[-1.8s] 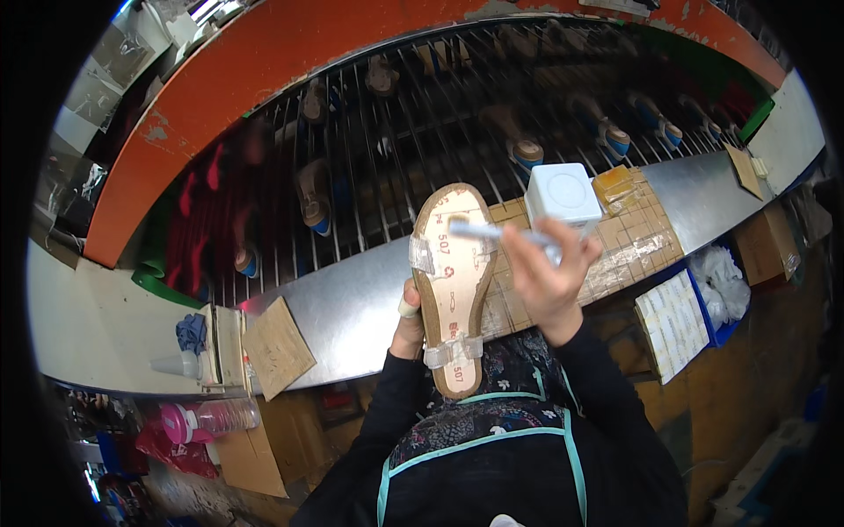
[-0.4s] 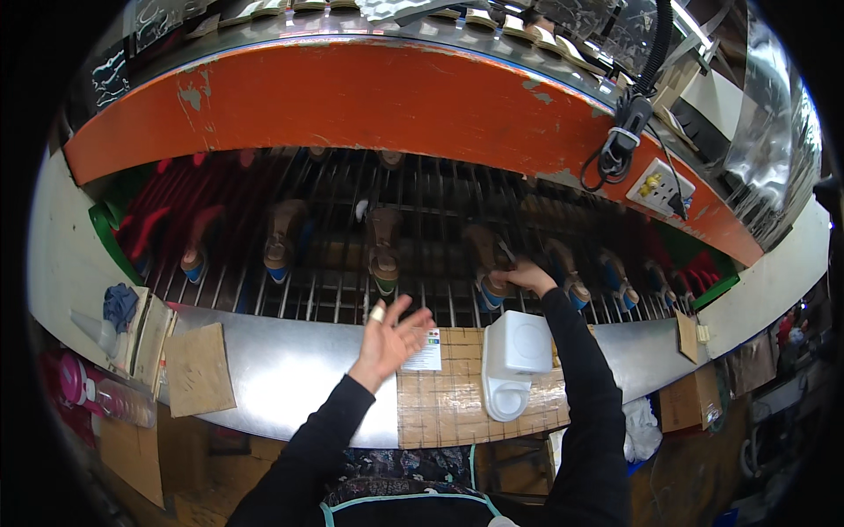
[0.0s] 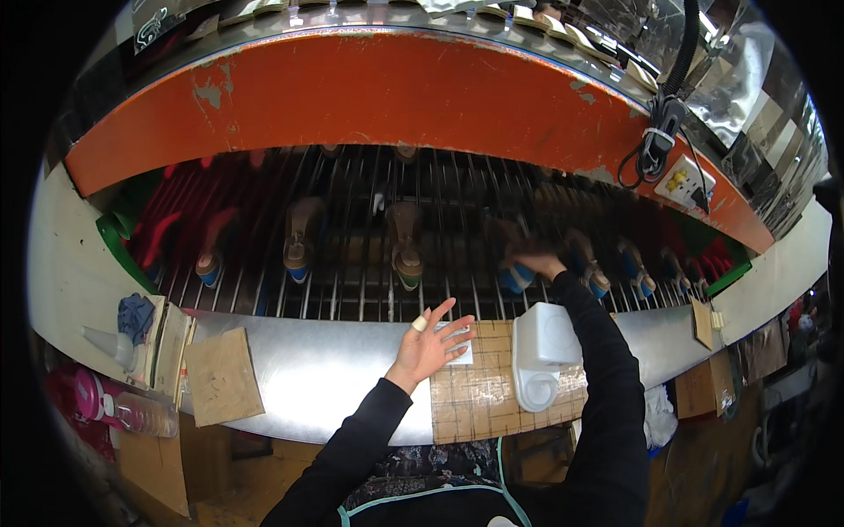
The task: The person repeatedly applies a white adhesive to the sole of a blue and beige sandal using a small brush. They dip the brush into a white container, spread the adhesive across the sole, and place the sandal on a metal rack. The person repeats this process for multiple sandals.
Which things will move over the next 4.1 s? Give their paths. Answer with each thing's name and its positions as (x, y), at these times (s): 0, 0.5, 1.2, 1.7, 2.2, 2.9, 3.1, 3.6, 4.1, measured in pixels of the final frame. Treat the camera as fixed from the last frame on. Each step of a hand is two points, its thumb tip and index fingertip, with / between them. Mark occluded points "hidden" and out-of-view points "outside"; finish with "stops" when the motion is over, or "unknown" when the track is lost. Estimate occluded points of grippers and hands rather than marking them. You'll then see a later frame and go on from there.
beige sandal on blue last: (512, 257) (454, 392) (404, 425) (399, 420) (470, 416) (456, 426) (458, 425) (465, 427) (463, 413)
small pale blue brush: (535, 273) (550, 340) (548, 396) (553, 399) (555, 391) (516, 355) (513, 366) (518, 385) (526, 408)
left hand: (425, 309)/(453, 302) (432, 412)/(460, 360) (410, 453)/(352, 371) (321, 419)/(376, 366) (465, 411)/(447, 380) (457, 414)/(451, 415) (460, 414)/(454, 417) (465, 414)/(460, 412) (463, 403)/(450, 398)
right hand: (509, 266)/(515, 245) (529, 388)/(533, 356) (555, 400)/(559, 398) (561, 400)/(563, 403) (560, 404)/(570, 399) (519, 368)/(529, 356) (520, 374)/(529, 364) (527, 392)/(534, 378) (531, 414)/(534, 402)

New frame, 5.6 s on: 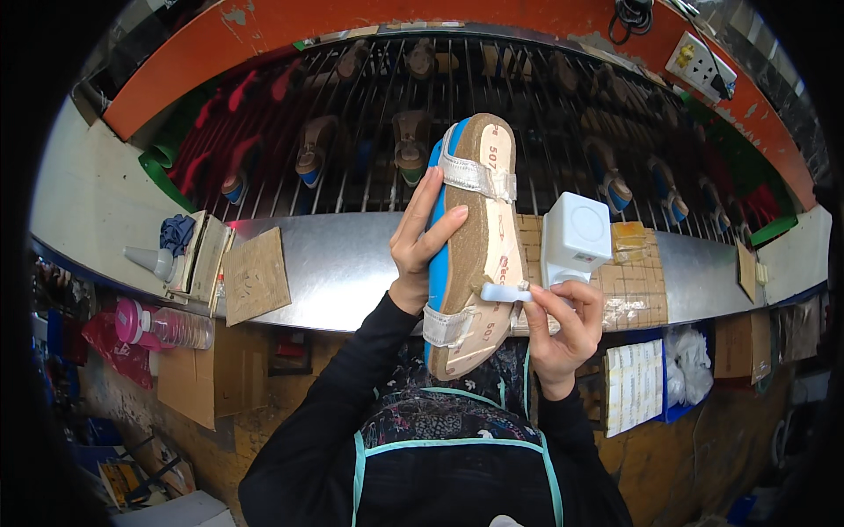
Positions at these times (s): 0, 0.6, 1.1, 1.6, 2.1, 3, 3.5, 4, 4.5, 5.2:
beige sandal on blue last: (472, 246) (478, 243) (461, 253) (462, 241) (471, 237) (487, 229) (489, 247) (476, 259) (474, 270) (418, 280)
small pale blue brush: (518, 295) (545, 234) (512, 297) (528, 284) (533, 292) (529, 302) (531, 337) (523, 333) (530, 326) (592, 307)
left hand: (480, 237)/(465, 211) (481, 229)/(464, 197) (467, 242)/(455, 209) (469, 231)/(453, 195) unknown
right hand: (520, 302)/(532, 289) (554, 253)/(561, 238) (519, 306)/(521, 293) (533, 293)/(538, 280) (539, 307)/(546, 295) (532, 317)/(544, 305) (546, 333)/(555, 325) (536, 335)/(542, 328) (530, 335)/(545, 324) (598, 315)/(602, 313)

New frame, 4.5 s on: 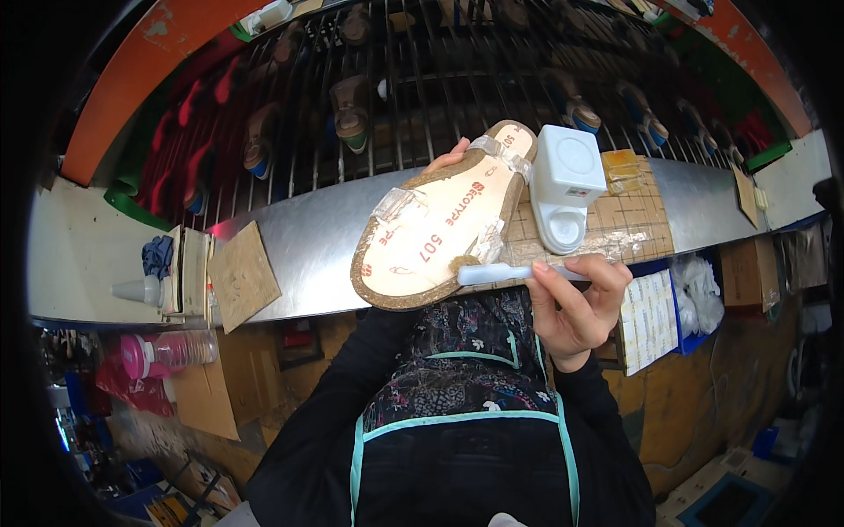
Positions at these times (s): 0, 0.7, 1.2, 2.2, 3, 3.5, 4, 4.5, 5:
beige sandal on blue last: (446, 221) (392, 243) (375, 251) (447, 245) (448, 244) (453, 247) (456, 237) (449, 212) (440, 206)
small pale blue brush: (514, 273) (586, 243) (582, 255) (480, 211) (502, 218) (490, 193) (498, 222) (494, 242) (494, 258)
left hand: (455, 213)/(452, 150) (300, 245)/(380, 185) (326, 231)/(392, 202) (428, 260)/(441, 222) (405, 204)/(456, 211) (425, 219)/(456, 217) (421, 200)/(458, 202) (409, 166)/(449, 169) (397, 158)/(443, 163)
right hand: (518, 282)/(530, 268) (594, 251)/(598, 248) (594, 256)/(592, 262) (493, 224)/(496, 208) (509, 226)/(512, 210) (502, 210)/(508, 193) (506, 231)/(509, 216) (503, 250)/(507, 235) (508, 253)/(510, 239)

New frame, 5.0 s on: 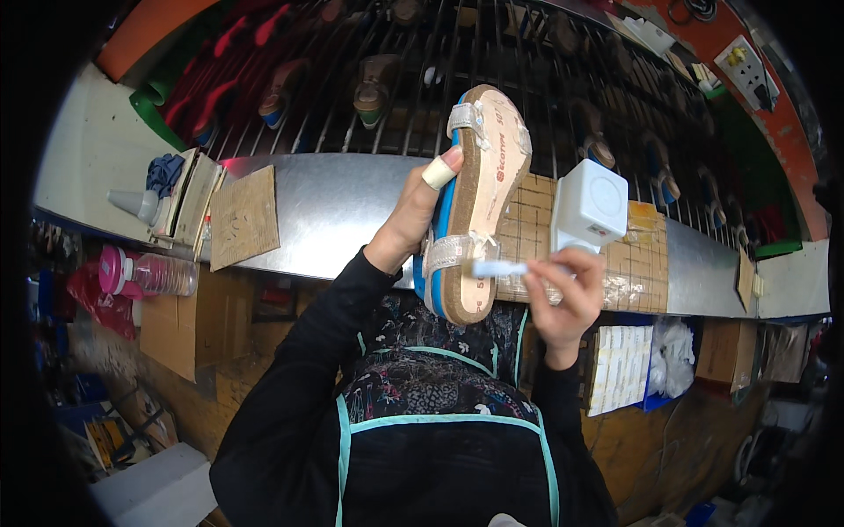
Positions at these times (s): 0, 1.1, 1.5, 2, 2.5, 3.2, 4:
beige sandal on blue last: (473, 204) (429, 191) (431, 186) (457, 192) (472, 209) (479, 220) (466, 233)
small pale blue brush: (512, 269) (490, 285) (488, 272) (491, 294) (477, 317) (505, 298) (512, 279)
left hand: (450, 144)/(486, 164) (395, 159)/(424, 162) (394, 146)/(431, 151) (423, 132)/(467, 138) (442, 143)/(492, 156) (447, 153)/(501, 167) (468, 176)/(483, 200)
right hand: (525, 268)/(533, 256) (498, 296)/(505, 282) (493, 289)/(503, 275) (495, 303)/(505, 289) (493, 316)/(500, 301) (507, 310)/(519, 297) (507, 281)/(516, 271)

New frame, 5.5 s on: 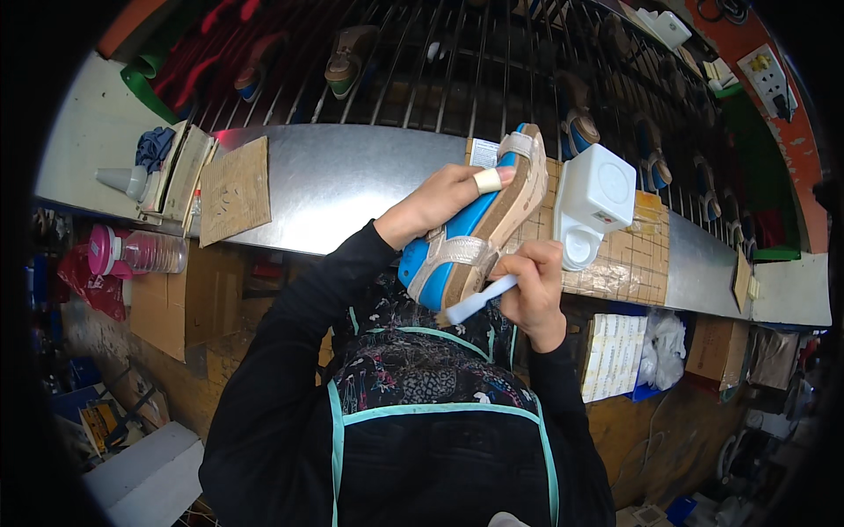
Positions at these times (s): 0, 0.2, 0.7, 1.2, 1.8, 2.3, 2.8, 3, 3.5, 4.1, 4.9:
beige sandal on blue last: (477, 221) (475, 219) (487, 216) (498, 223) (506, 225) (506, 220) (474, 194) (469, 193) (444, 184) (457, 208) (461, 190)
small pale blue brush: (483, 298) (507, 308) (482, 295) (490, 300) (501, 304) (537, 312) (609, 299) (608, 299) (593, 308) (479, 305) (432, 283)
left hand: (508, 170)/(499, 196) (505, 166)/(497, 193) (523, 180)/(499, 192) (530, 184)/(512, 195) (537, 183)/(521, 204) (526, 175)/(523, 192) (458, 139)/(487, 149) (446, 137)/(476, 144) (413, 137)/(445, 137) (448, 169)/(456, 188) (444, 168)/(464, 174)
right hand: (493, 268)/(491, 264) (499, 273)/(506, 267) (494, 260)/(496, 251) (501, 261)/(507, 255) (513, 263)/(518, 263) (532, 262)/(544, 262) (585, 280)/(588, 282) (584, 284)/(588, 282) (565, 290)/(566, 292) (459, 260)/(465, 248) (457, 267)/(471, 251)

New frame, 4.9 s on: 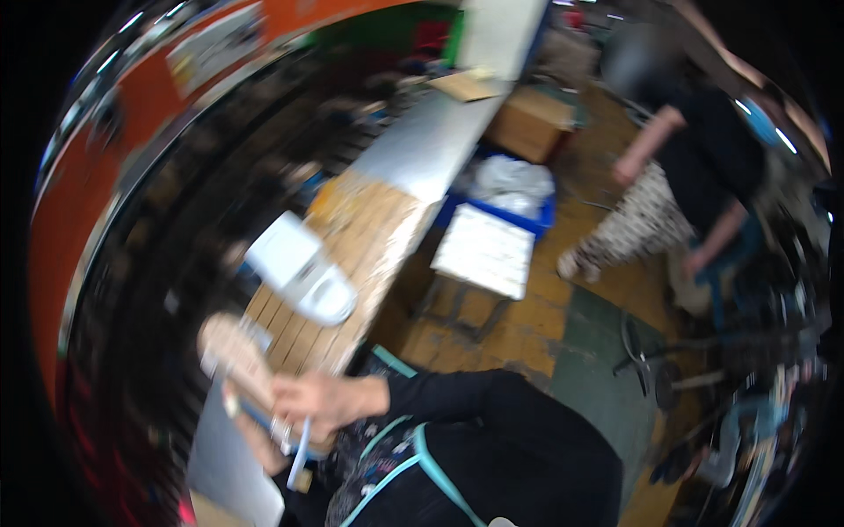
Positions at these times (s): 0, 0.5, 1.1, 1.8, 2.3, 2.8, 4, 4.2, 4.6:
beige sandal on blue last: (253, 382) (269, 387) (262, 399) (252, 411) (248, 413) (232, 426) (170, 341) stops
small pale blue brush: (302, 451) (340, 331) (357, 287) (290, 406) (273, 390) (278, 383) hidden hidden hidden
left hand: (230, 394)/(245, 370) (227, 383)/(253, 363) (213, 407)/(237, 369) (208, 424)/(229, 388) (208, 427)/(228, 389) (197, 437)/(214, 394) (200, 366)/(206, 337) (199, 354)/(207, 326) (201, 349)/(207, 321)
right hand: (299, 424)/(285, 414) (346, 350)/(343, 334) (367, 283)/(368, 282) (304, 403)/(291, 396) (281, 390)/(272, 382) (276, 375)/(270, 380) (228, 269)/(244, 249) (224, 283)/(237, 261) (219, 292)/(230, 268)

